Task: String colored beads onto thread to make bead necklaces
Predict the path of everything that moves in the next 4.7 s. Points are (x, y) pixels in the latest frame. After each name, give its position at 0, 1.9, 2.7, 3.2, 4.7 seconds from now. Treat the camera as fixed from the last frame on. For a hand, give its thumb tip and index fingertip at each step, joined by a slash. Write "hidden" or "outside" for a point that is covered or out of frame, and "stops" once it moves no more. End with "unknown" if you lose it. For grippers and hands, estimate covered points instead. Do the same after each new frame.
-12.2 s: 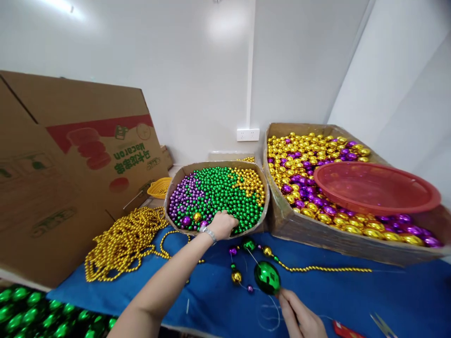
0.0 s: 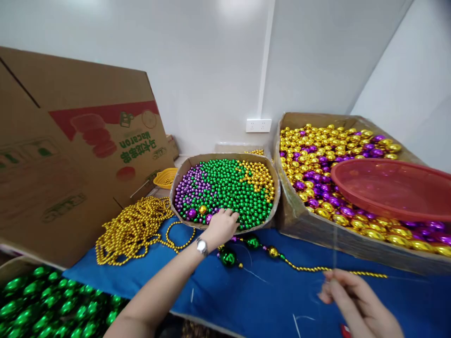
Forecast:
large purple bead: hidden (237, 261) (256, 275) (268, 284) (261, 282)
large gold bead: (203, 209) (203, 209) (203, 209) (203, 209) (227, 216)
long threaded needle: (335, 252) (253, 289) (256, 273) (258, 263) (249, 258)
left hand: (238, 225)/(240, 223) (243, 266)/(237, 248) (240, 223)/(244, 218) (240, 216)/(243, 215) (225, 210)/(228, 207)
right hand: (322, 282)/(320, 277) (267, 316)/(259, 311) unknown

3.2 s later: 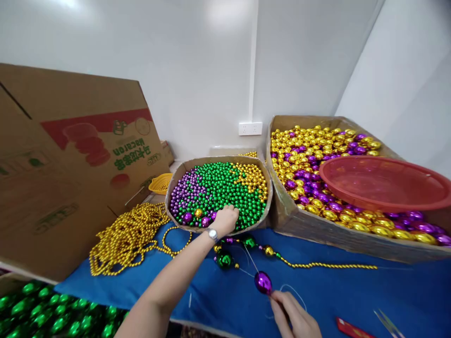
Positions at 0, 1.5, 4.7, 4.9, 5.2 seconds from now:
large gold bead: (198, 213) (221, 218) hidden (242, 256) (241, 259)
small purple bead: hidden hidden (202, 196) (222, 223) (231, 238)
long threaded needle: (253, 263) (244, 259) hidden (237, 247) (236, 249)
left hand: (235, 218)/(238, 217) (219, 212)/(222, 210) (201, 199)/(202, 197) (221, 221)/(223, 218) (230, 234)/(231, 233)

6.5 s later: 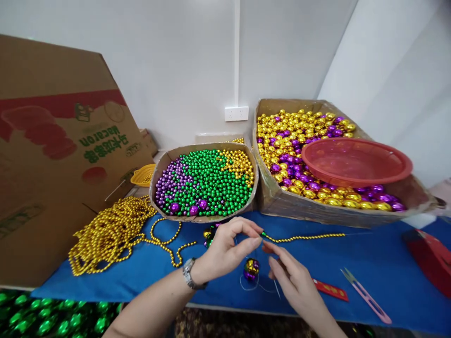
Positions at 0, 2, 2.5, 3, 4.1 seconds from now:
large purple bead: (250, 275) (205, 253) (205, 253) hidden hidden
large gold bead: (252, 267) (225, 253) (225, 253) hidden hidden
large green bead: hidden hidden (182, 260) (211, 247) (210, 246)
long threaded needle: hidden (299, 234) (222, 273) (236, 271) (238, 276)
left hand: (259, 239)/(261, 240) (96, 332)/(92, 337) (177, 235)/(182, 237) (207, 239)/(212, 232) (202, 237)/(220, 241)
right hand: (271, 259)/(262, 243) (296, 260)/(289, 255) (243, 292)/(233, 284) (254, 292)/(244, 282) (255, 295)/(245, 286)

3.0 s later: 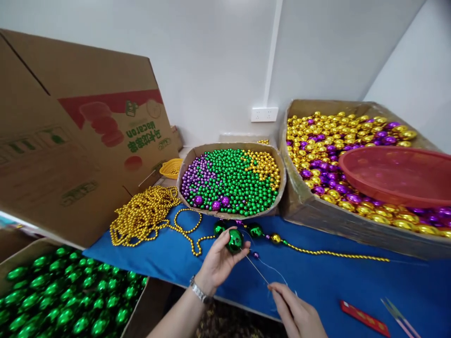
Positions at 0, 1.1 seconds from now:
left hand: (231, 233)/(235, 228) (225, 231)/(243, 238)

